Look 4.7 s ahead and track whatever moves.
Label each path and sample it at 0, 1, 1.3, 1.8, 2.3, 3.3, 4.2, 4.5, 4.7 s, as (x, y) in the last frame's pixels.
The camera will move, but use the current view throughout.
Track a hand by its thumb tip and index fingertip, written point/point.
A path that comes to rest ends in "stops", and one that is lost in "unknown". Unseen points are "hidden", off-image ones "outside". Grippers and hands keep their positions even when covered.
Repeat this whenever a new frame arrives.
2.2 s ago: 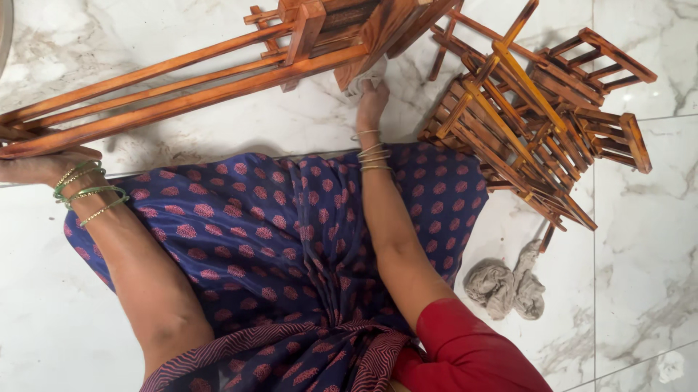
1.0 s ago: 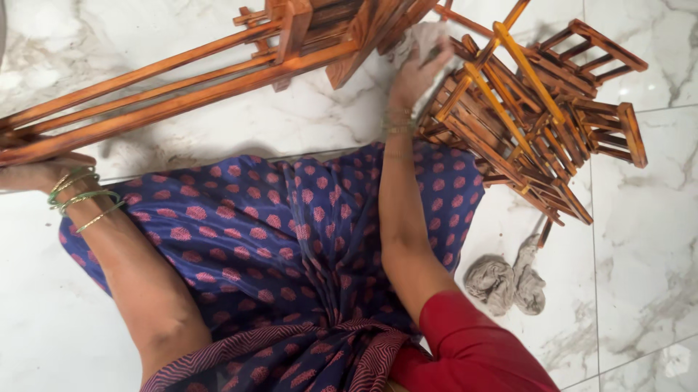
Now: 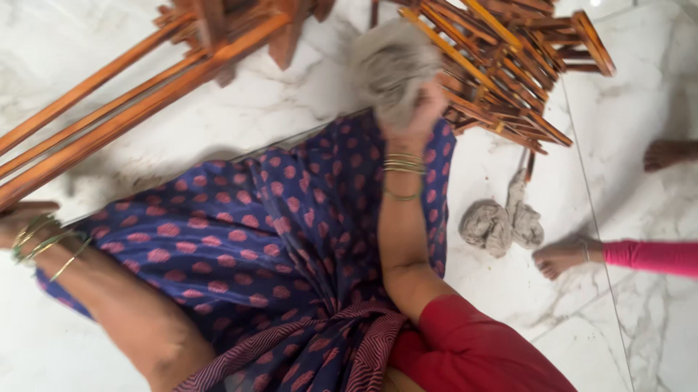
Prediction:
wooden model bullock cart with long shaft: (213, 46) (248, 31) (244, 36) (196, 28) (200, 7) outside (228, 9) (230, 19) (230, 28)
grey wiping cloth: (393, 68) outside (333, 62) (198, 65) (202, 46) (210, 7) (319, 19) (312, 66) (307, 82)
left hand: outside outside/(5, 183) outside/(7, 182) (16, 156)/(53, 146) (46, 154)/(77, 133) (5, 163)/(45, 158) outside outside outside
right hand: (423, 76)/(408, 50) (310, 18)/outside (340, 55)/(337, 36) (189, 103)/(181, 71) unknown

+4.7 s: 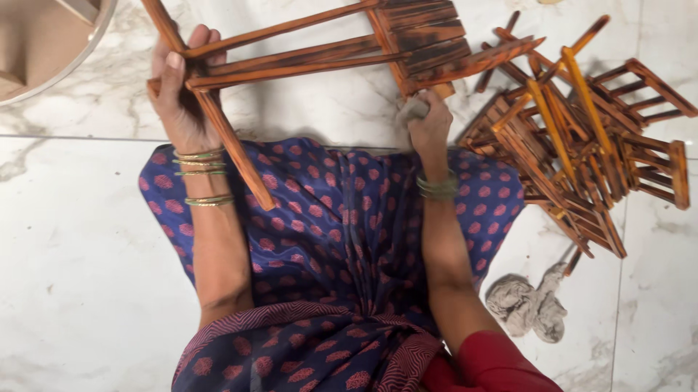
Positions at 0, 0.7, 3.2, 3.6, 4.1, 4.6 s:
wooden model bullock cart with long shaft: (387, 46) (379, 52) (379, 36) (384, 38) (388, 44) (367, 44)
grey wiping cloth: (411, 112) (248, 73) hidden (243, 124) (435, 63) (456, 59)
left hand: (172, 56)/(165, 20) (168, 75)/(174, 40) (177, 69)/(212, 36) (170, 70)/(204, 34) (172, 69)/(171, 48) (59, 101)/(112, 26)
right hand: (412, 111)/(418, 95) (250, 106)/(230, 84) unknown

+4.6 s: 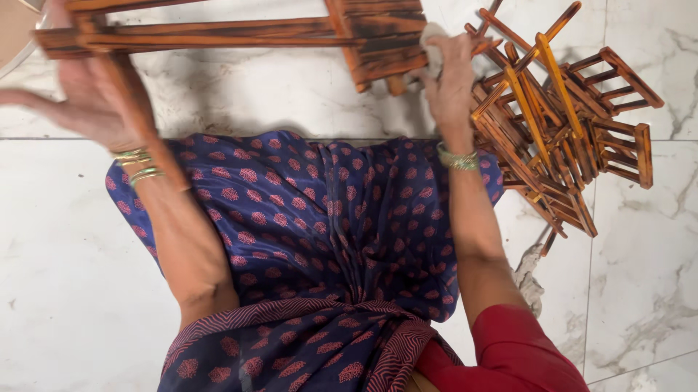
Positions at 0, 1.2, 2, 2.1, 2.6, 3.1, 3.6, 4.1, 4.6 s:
wooden model bullock cart with long shaft: (344, 30) (275, 99) (277, 100) (276, 101) (271, 102) (276, 99) (276, 95) stops
grey wiping cloth: (433, 46) (326, 83) (391, 64) (392, 76) (283, 98) (303, 108) (342, 63) (342, 17) (322, 42)
left hand: (4, 93)/(61, 8) (11, 104)/(1, 113) (13, 109)/(9, 117) (11, 108)/(7, 115) (14, 111)/outside (15, 100)/(12, 109) (20, 96)/(15, 116) stops
right hand: (420, 67)/(432, 41) (340, 86)/(329, 69) (391, 72)/(379, 59) (394, 80)/(390, 66) (297, 119)/(293, 107) (316, 129)/(318, 123) (359, 69)/(347, 61) (355, 25)/(356, 21) (315, 29)/(327, 19)

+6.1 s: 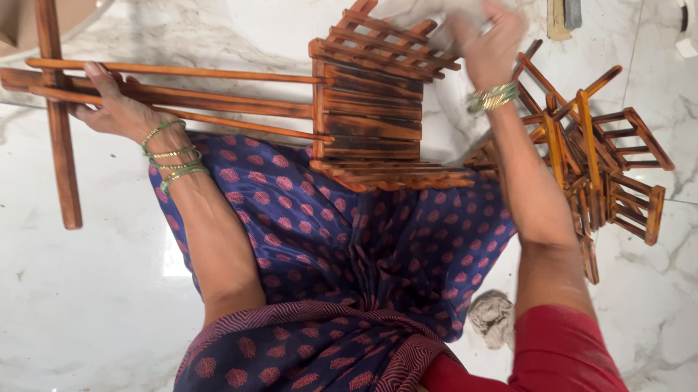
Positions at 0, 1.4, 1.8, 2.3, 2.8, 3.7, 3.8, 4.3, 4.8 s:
wooden model bullock cart with long shaft: (320, 110) (315, 116) (313, 118) (316, 113) (315, 115) (314, 98) (314, 97) (314, 86) (313, 103)
grey wiping cloth: (431, 13) (450, 70) (454, 62) (401, 99) (389, 111) (469, 123) (468, 129) (388, 117) (421, 150)
left hand: (91, 66)/(73, 80) (74, 71)/(63, 77) (71, 70)/(65, 78) (65, 65)/(68, 73) (62, 71)/(57, 74) unknown
right hand: (440, 26)/(458, 15) (447, 84)/(452, 74) (463, 61)/(467, 61) (399, 104)/(404, 92) (398, 121)/(398, 111) (505, 111)/(505, 101) (493, 118)/(491, 108) (387, 108)/(403, 104) (458, 119)/(451, 108)

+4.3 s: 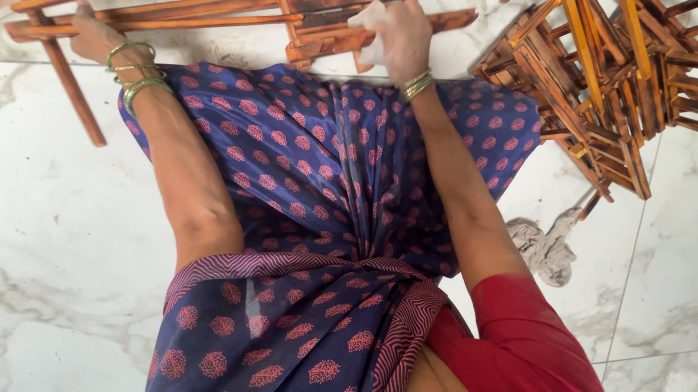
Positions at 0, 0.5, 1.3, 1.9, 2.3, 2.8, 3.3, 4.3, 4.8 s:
wooden model bullock cart with long shaft: (292, 11) (289, 27) outside outside outside outside outside outside outside
grey wiping cloth: (373, 30) (423, 70) (327, 73) (405, 42) (421, 19) (409, 11) (376, 40) (372, 46) (345, 55)
left hand: outside (267, 44)/(212, 0) (318, 41)/(303, 19) (315, 51)/(302, 26) (315, 50)/(301, 26) (316, 54)/(304, 29) (316, 48)/(304, 25) (318, 41)/(305, 25) (319, 41)/(306, 18)
right hand: (370, 18)/(389, 11) (461, 22)/(455, 12) (339, 70)/(338, 61) (396, 48)/(433, 28) (411, 19)/(423, 4) (406, 18)/outside (379, 33)/(380, 1) (373, 37)/(367, 17) (331, 41)/(333, 6)

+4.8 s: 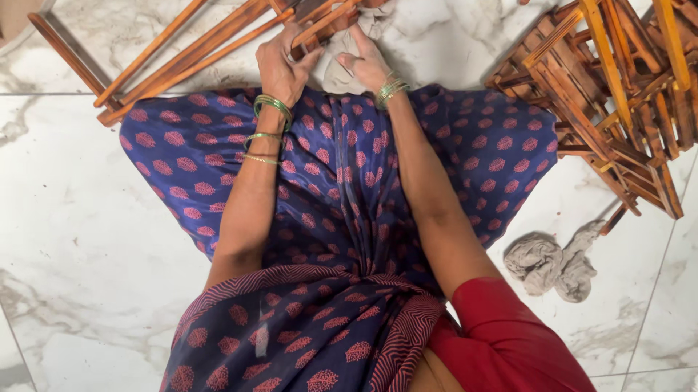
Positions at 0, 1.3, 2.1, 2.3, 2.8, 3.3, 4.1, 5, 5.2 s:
wooden model bullock cart with long shaft: (275, 7) (229, 33) (275, 14) (276, 12) outside outside (275, 18) stops
grey wiping cloth: (351, 60) (350, 61) (341, 48) (344, 41) (332, 21) (385, 2) hidden outside outside
left hand: (322, 51)/(308, 27) (359, 77)/(356, 76) (325, 55)/(310, 22) (324, 55)/(310, 25) (321, 55)/(311, 31) (324, 55)/(306, 32) (301, 85)/(306, 66) (308, 102)/(311, 81) (305, 102)/(310, 79)
right hand: (336, 46)/(336, 9) (402, 74)/(394, 74) (340, 57)/(332, 30) (346, 54)/(342, 30) (362, 41)/(338, 8) (405, 32)/outside unknown

